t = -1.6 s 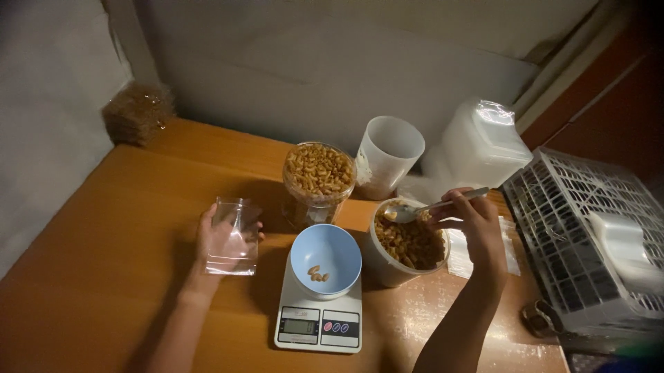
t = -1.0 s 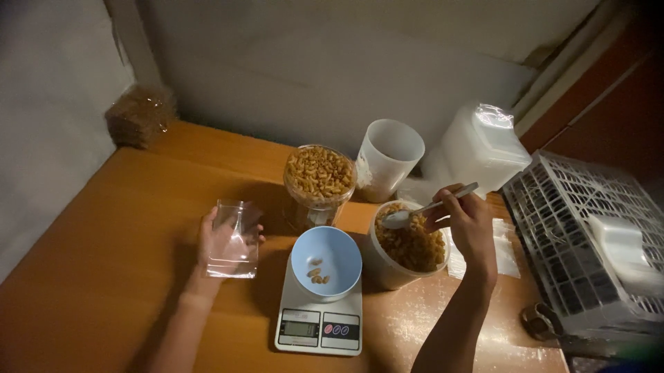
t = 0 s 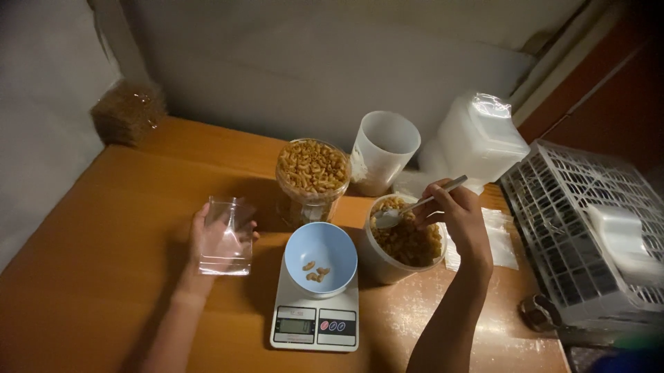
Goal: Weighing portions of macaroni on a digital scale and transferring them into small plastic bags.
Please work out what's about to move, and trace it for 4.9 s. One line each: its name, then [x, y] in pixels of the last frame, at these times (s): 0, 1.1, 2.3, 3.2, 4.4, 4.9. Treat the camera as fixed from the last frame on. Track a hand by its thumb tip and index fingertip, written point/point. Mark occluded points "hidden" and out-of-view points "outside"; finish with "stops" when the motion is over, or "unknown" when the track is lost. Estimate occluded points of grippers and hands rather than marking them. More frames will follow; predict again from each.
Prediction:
metal spoon: [417, 204] [453, 201] [447, 201] [436, 202] [427, 197] [436, 193]
small clear plastic bag: [227, 236] [226, 233] [227, 233] [228, 233] [225, 234] [232, 222]
left hand: [203, 201]/[237, 201] [203, 200]/[234, 205] [208, 195]/[239, 200] [209, 196]/[242, 200] [211, 196]/[242, 200] [227, 191]/[243, 190]
right hand: [434, 185]/[423, 195] [473, 186]/[463, 196] [466, 184]/[455, 193] [459, 187]/[451, 194] [448, 180]/[441, 188] [459, 175]/[450, 184]

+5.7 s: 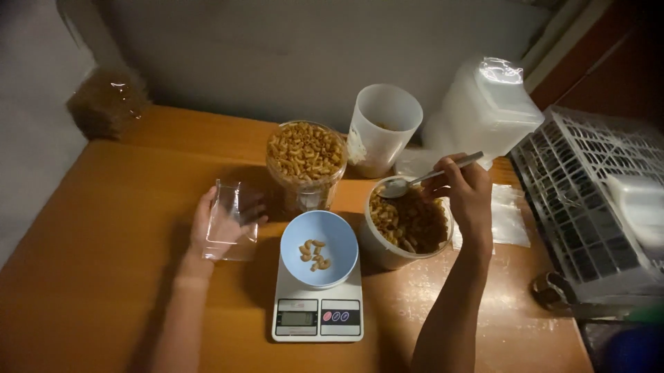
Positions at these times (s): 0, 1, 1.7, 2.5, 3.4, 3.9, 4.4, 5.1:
metal spoon: [427, 176] [472, 179] [467, 195] [461, 192] [439, 194] [440, 190] [424, 190] [428, 185]
small clear plastic bag: [233, 221] [255, 222] [256, 224] [264, 221] stops
left hand: [218, 184]/[241, 183] [245, 193]/[244, 196] [249, 191]/[254, 206] [256, 194]/[257, 203] [258, 196]/[256, 200] stops
right hand: [445, 160]/[437, 168] [495, 163]/[485, 166] [485, 175]/[473, 187] [482, 173]/[470, 185] [456, 174]/[447, 182] [458, 170]/[449, 180] [443, 168]/[432, 177] [439, 164]/[432, 178]

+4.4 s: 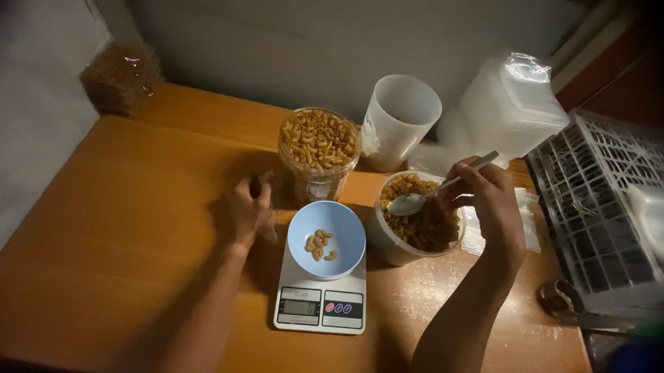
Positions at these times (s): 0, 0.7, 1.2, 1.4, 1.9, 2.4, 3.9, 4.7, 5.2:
right hand: [460, 166]/[449, 175] [459, 161]/[450, 175] [449, 167]/[434, 176] [451, 166]/[436, 174] [461, 160]/[448, 174] [459, 159]/[447, 169] [457, 161]/[448, 170] [466, 162]/[455, 169] [470, 159]/[459, 168]

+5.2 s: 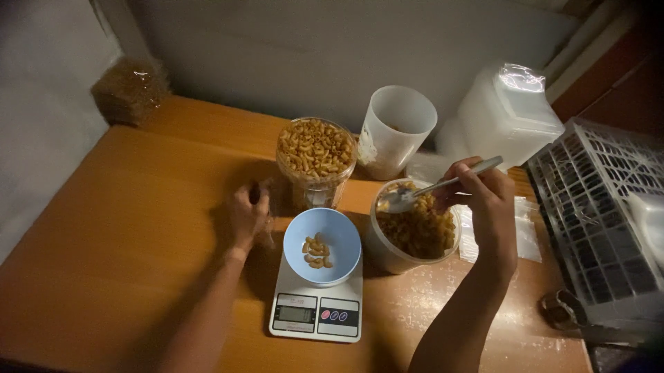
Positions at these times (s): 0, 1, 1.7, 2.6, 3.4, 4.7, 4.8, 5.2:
metal spoon: [436, 185] [445, 189] [442, 189] [452, 185] [450, 183] [449, 191] [449, 193] [467, 198]
left hand: [266, 188]/[266, 193] [266, 180]/[268, 194] [265, 187]/[266, 193] [267, 183]/[269, 192] [265, 187]/[267, 195] [260, 179]/[264, 190] [263, 180]/[261, 186] [242, 185]/[250, 185]
right hand: [460, 165]/[450, 175] [469, 169]/[457, 178] [457, 173]/[447, 182] [467, 170]/[459, 179] [479, 164]/[464, 171] [469, 171]/[460, 182] [469, 170]/[461, 182] [492, 180]/[479, 190]

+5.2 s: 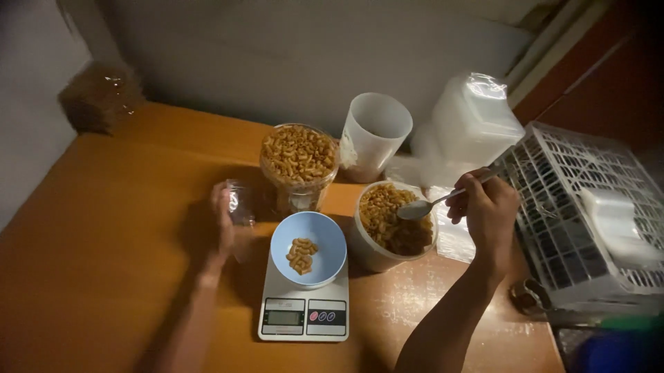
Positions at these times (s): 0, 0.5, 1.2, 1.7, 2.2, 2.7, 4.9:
metal spoon: [444, 197] [428, 197] [428, 194] [423, 196] [427, 193] [437, 186] [559, 339]
left hand: [227, 191]/[234, 191] [228, 189]/[236, 186] [225, 188]/[232, 185] [220, 188]/[229, 182] [223, 191]/[235, 183] [228, 188]/[238, 183] [213, 194]/[226, 185]
right hand: [465, 180]/[454, 189] [451, 177]/[445, 185] [445, 176]/[438, 185] [442, 176]/[435, 185] [450, 176]/[439, 183] [463, 171]/[455, 179] outside/[577, 343]

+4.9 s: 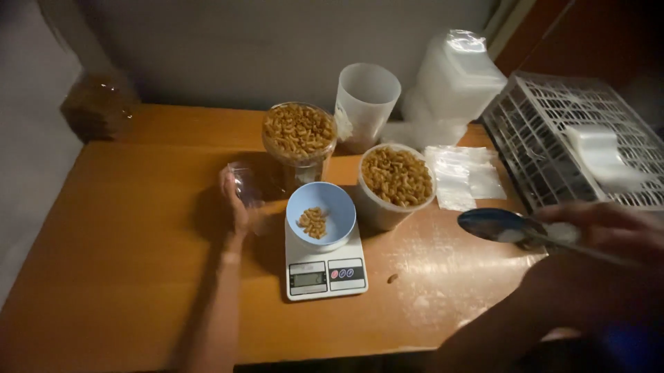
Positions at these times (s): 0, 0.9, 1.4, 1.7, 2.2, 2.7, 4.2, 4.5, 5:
metal spoon: [545, 239] [382, 251] [361, 283] [359, 299] [428, 306] [478, 177] [439, 144] [446, 148] [433, 150]
small clear plastic bag: [247, 197] [246, 232] [251, 273] [254, 275] [248, 285] [237, 207] [230, 195] [231, 202] [228, 202]
left hand: [226, 176]/[235, 167] [223, 207]/[232, 193] [225, 242]/[253, 229] [230, 241]/[257, 228] [216, 250]/[246, 236] [202, 184]/[225, 174] [207, 173]/[236, 172] [204, 172]/[230, 176] [197, 175]/[227, 173]
right hand: [617, 266]/[560, 242] [367, 238]/[374, 228] [363, 296]/[363, 281] [359, 309]/[359, 288] [450, 280]/[423, 270] [511, 149]/[484, 165] [461, 126]/[447, 147] [465, 131]/[451, 144] [449, 136]/[440, 147]

